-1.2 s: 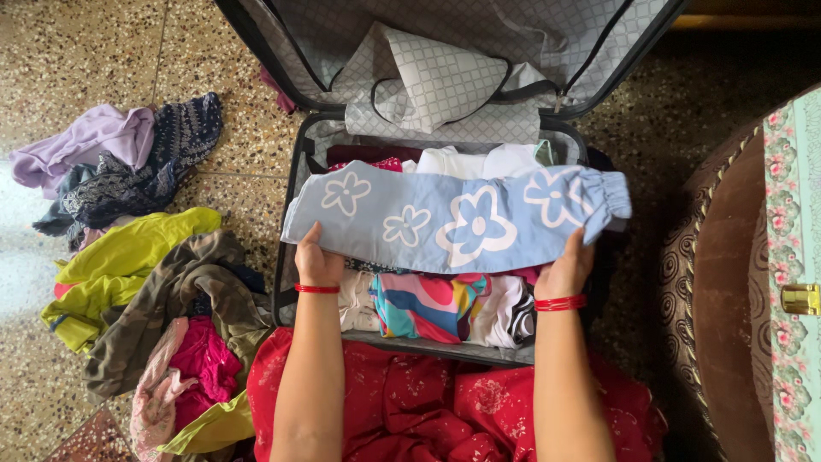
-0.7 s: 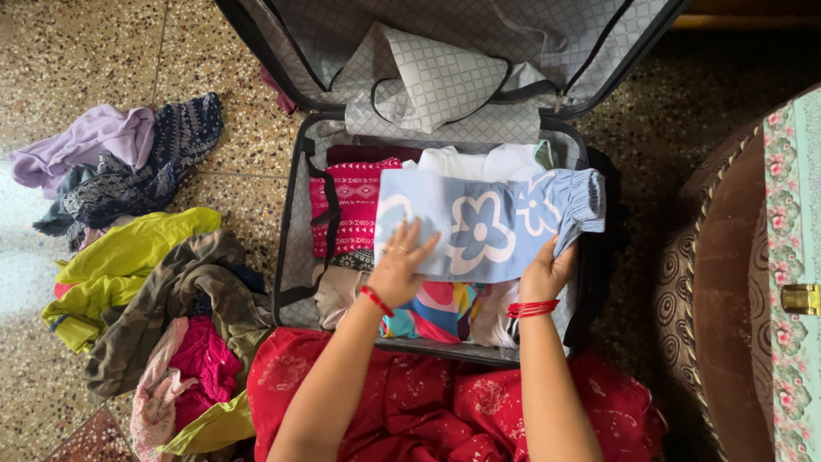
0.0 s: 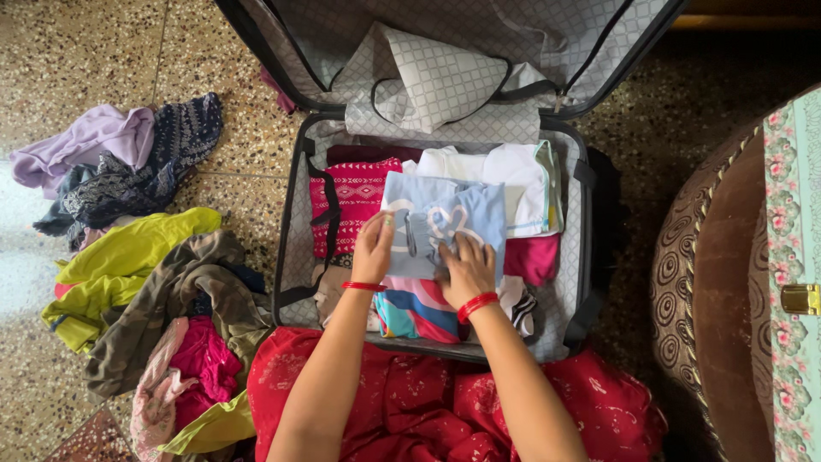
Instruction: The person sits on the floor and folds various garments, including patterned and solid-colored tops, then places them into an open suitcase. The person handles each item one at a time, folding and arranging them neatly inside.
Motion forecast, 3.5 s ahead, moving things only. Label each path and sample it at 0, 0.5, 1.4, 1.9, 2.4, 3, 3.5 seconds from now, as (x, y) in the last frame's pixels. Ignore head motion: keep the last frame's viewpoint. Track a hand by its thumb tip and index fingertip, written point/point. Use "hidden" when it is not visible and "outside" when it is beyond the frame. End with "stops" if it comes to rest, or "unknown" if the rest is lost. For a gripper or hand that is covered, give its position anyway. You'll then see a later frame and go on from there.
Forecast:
light blue floral pants: (443, 226) (442, 227) (413, 225) (467, 237) (516, 297) stops
left hand: (389, 224)/(390, 212) (393, 237)/(389, 224) (386, 223)/(389, 216) (438, 249)/(425, 219) (503, 310)/(507, 253) (487, 323)/(506, 253) (482, 324)/(502, 255)
right hand: (439, 272)/(439, 240) (485, 243)/(512, 218) (388, 242)/(385, 217) (486, 249)/(533, 201) (518, 312)/(525, 248) (511, 334)/(511, 245) (508, 351)/(504, 254)

